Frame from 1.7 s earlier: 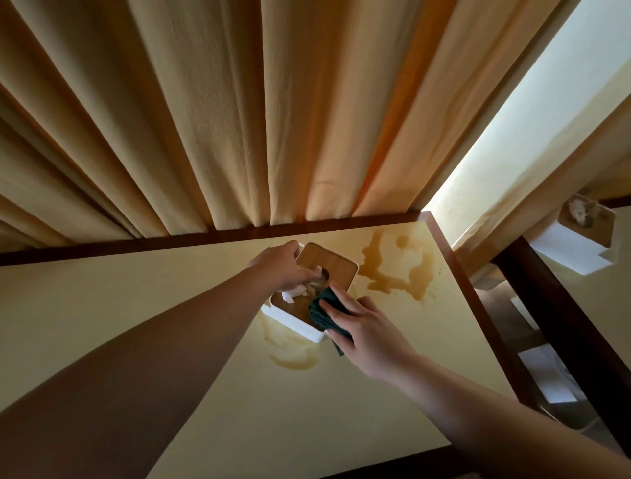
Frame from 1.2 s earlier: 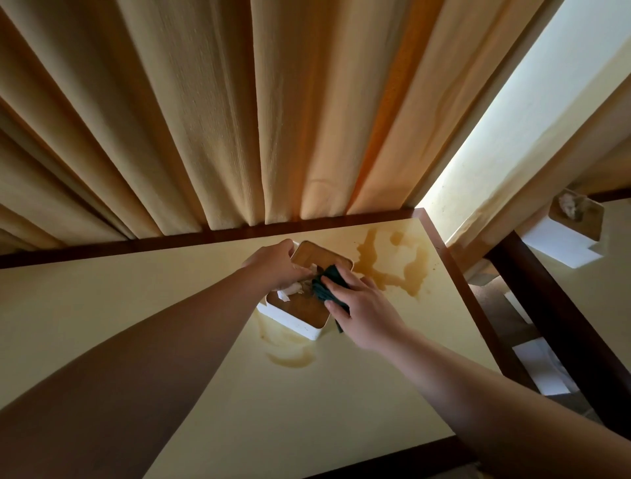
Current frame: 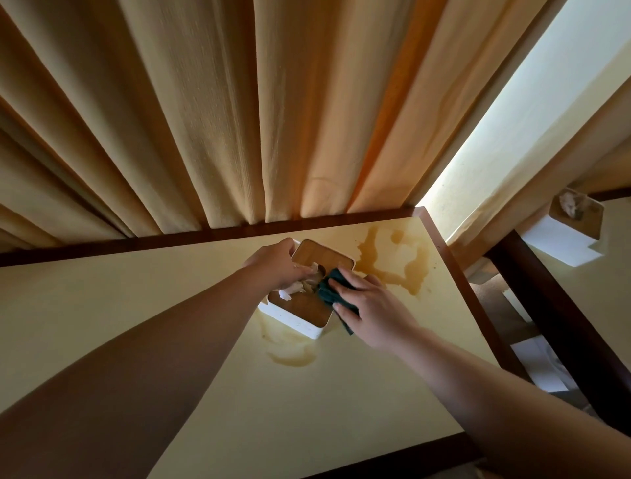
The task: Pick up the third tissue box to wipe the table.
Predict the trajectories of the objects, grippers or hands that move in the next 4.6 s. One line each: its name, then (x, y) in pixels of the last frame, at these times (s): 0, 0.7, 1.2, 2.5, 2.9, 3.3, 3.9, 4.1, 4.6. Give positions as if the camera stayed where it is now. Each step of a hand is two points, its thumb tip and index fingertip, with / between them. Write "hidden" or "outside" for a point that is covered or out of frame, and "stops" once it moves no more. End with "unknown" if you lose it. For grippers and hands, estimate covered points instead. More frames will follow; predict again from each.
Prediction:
dark green cloth: (336, 292) (328, 253) (348, 285) (354, 281) (353, 282) (337, 324) (346, 292) (333, 328) (348, 286)
left hand: (320, 266)/(293, 259) (319, 269)/(295, 261) (323, 258)/(296, 249) (308, 327)/(340, 241) (317, 334)/(337, 244) stops
right hand: (336, 303)/(330, 280) (327, 260)/(318, 244) (354, 268)/(351, 258) (364, 265)/(355, 254) (357, 272)/(357, 260) (344, 310)/(350, 292) (352, 285)/(339, 278) (343, 316)/(331, 306) (355, 280)/(344, 271)

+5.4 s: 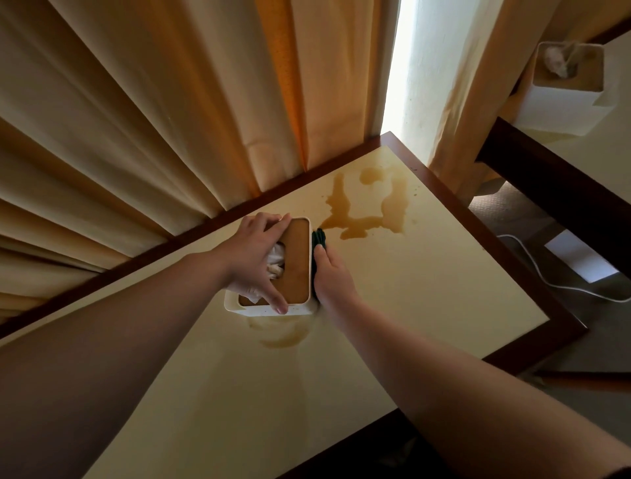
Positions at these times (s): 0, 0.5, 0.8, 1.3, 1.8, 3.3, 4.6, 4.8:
white tissue box with wooden lid: (274, 267) (273, 268) (274, 268) (271, 269) (273, 268) (275, 285) (280, 289) (280, 290)
dark green cloth: (318, 251) (312, 245) (318, 248) (313, 239) (315, 284) (333, 276) (328, 274) (324, 310)
left hand: (288, 311)/(288, 209) (288, 312)/(287, 210) (287, 312)/(288, 209) (288, 312)/(288, 210) (287, 312)/(288, 209) (279, 322)/(310, 223) (305, 323)/(299, 233) (304, 321)/(297, 234)
right hand: (317, 243)/(311, 238) (314, 236)/(303, 225) (316, 243)/(306, 236) (314, 234)/(305, 219) (315, 272)/(303, 258) (338, 253)/(325, 254) (330, 277)/(318, 266) (327, 307)/(321, 288)

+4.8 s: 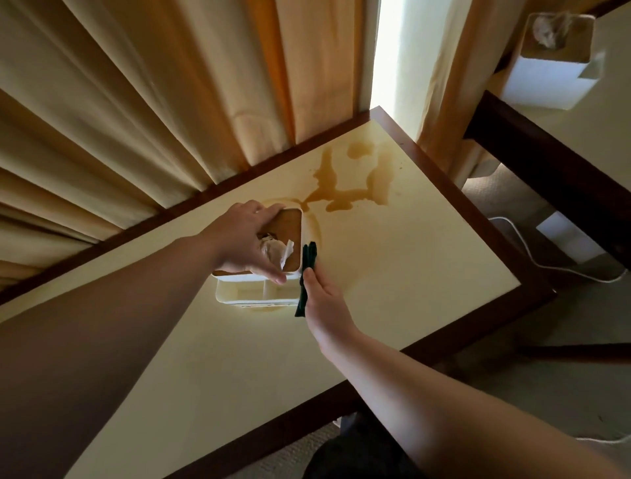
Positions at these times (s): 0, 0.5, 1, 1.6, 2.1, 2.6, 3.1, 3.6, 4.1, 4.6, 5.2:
white tissue box with wooden lid: (263, 255) (264, 256) (263, 257) (262, 256) (265, 257) (263, 256) (265, 256) (258, 253) (251, 254) (240, 263) (245, 262)
dark green cloth: (307, 276) (310, 235) (306, 237) (305, 268) (310, 240) (308, 244) (311, 264) (324, 269) (321, 261) (294, 277) (302, 245)
left hand: (285, 283)/(281, 202) (285, 283)/(281, 202) (285, 282)/(281, 201) (287, 283)/(280, 201) (286, 284)/(281, 201) (287, 283)/(281, 202) (291, 276)/(278, 200) (288, 267)/(283, 180) (234, 292)/(299, 208) (240, 311)/(260, 207) (247, 308)/(263, 209)
right hand: (309, 272)/(305, 255) (311, 234)/(308, 222) (309, 236)/(299, 222) (309, 263)/(297, 246) (313, 234)/(310, 227) (311, 234)/(306, 220) (315, 257)/(300, 253) (333, 255)/(321, 250) (330, 246)/(322, 242) (293, 276)/(282, 269) (302, 239)/(294, 232)

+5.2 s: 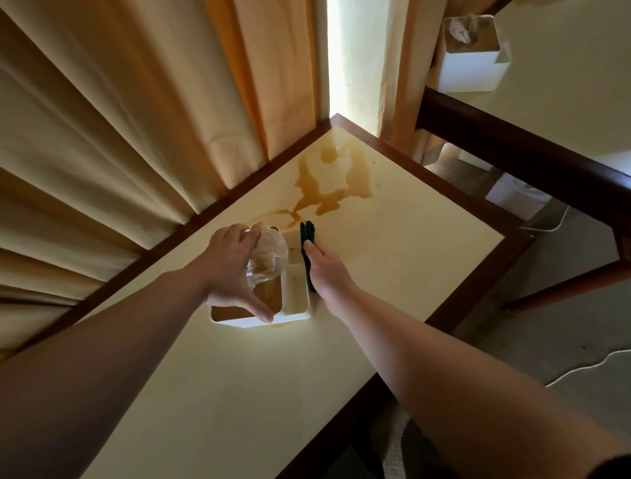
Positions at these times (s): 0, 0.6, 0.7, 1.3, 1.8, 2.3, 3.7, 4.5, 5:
white tissue box with wooden lid: (260, 277) (260, 279) (261, 279) (260, 278) (264, 277) (263, 277) (261, 278) (263, 282) (267, 288)
dark green cloth: (308, 249) (307, 251) (306, 237) (309, 288) (312, 253) (299, 230) (316, 289) (318, 275) (330, 278)
left hand: (276, 319)/(264, 222) (275, 320)/(264, 226) (276, 319)/(263, 225) (277, 319)/(263, 225) (283, 315)/(263, 221) (281, 314)/(263, 221) (281, 313)/(264, 222) (293, 308)/(246, 222) (261, 354)/(298, 254)
right hand: (308, 242)/(297, 239) (291, 250)/(292, 240) (295, 239)/(295, 228) (314, 294)/(299, 263) (312, 260)/(296, 261) (303, 229)/(296, 214) (314, 282)/(300, 276) (317, 268)/(308, 276) (324, 269)/(321, 277)

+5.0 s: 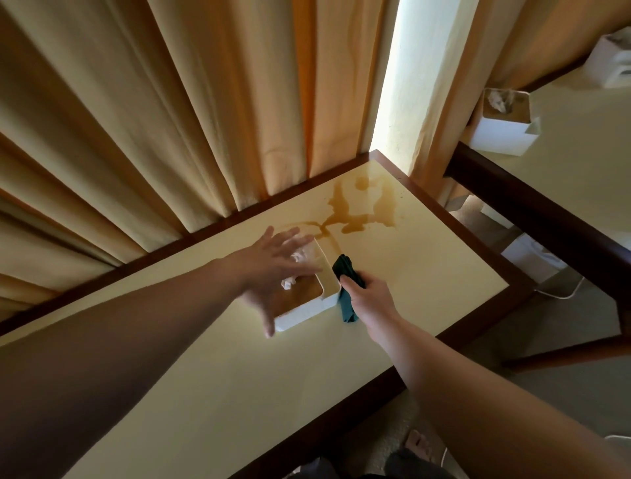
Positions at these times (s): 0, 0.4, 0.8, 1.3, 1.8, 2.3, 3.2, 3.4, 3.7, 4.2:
dark green cloth: (346, 286) (350, 287) (357, 280) (373, 268) (398, 281) (373, 310) (376, 301) (376, 268) (372, 282) (378, 263)
left hand: (277, 336)/(324, 259) (255, 324)/(328, 266) (279, 319)/(329, 258) (316, 324)/(329, 248) (317, 324)/(328, 247) stops
right hand: (343, 278)/(338, 284) (350, 273)/(347, 280) (360, 270)/(354, 278) (348, 262)/(337, 257) (347, 276)/(330, 270) (344, 298)/(327, 294) (345, 287)/(333, 277) (351, 256)/(344, 246) (345, 280)/(330, 279) (350, 254)/(340, 246)

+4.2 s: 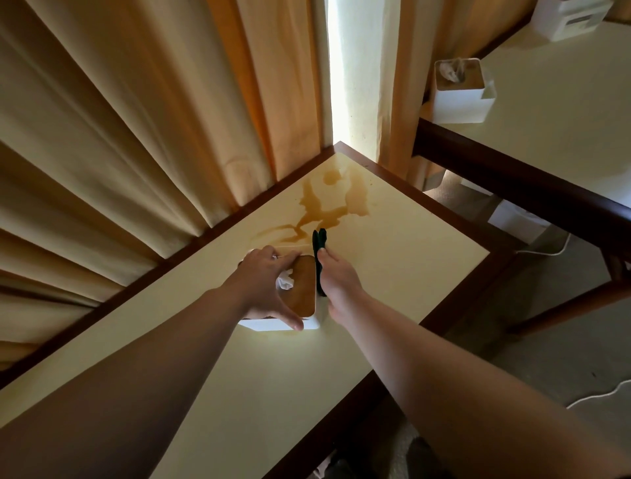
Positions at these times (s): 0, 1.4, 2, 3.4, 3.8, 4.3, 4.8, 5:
white tissue box with wooden lid: (281, 287) (280, 291) (279, 291) (271, 293) (259, 301) (258, 306) (232, 325) (225, 328)
dark green cloth: (319, 258) (322, 307) (339, 288) (357, 278) stops
left hand: (305, 328)/(297, 248) (306, 326)/(295, 249) (307, 324)/(295, 249) (314, 309)/(242, 261) (261, 330)/(203, 303) (291, 317)/(219, 309) (235, 354)/(182, 303) (237, 350)/(163, 316)
right hand: (323, 250)/(313, 245) (327, 297)/(311, 297) (344, 271)/(335, 279) (301, 259)/(300, 238) (293, 277)/(292, 261) (272, 296)/(276, 257) (264, 292)/(257, 258) (246, 304)/(246, 276)

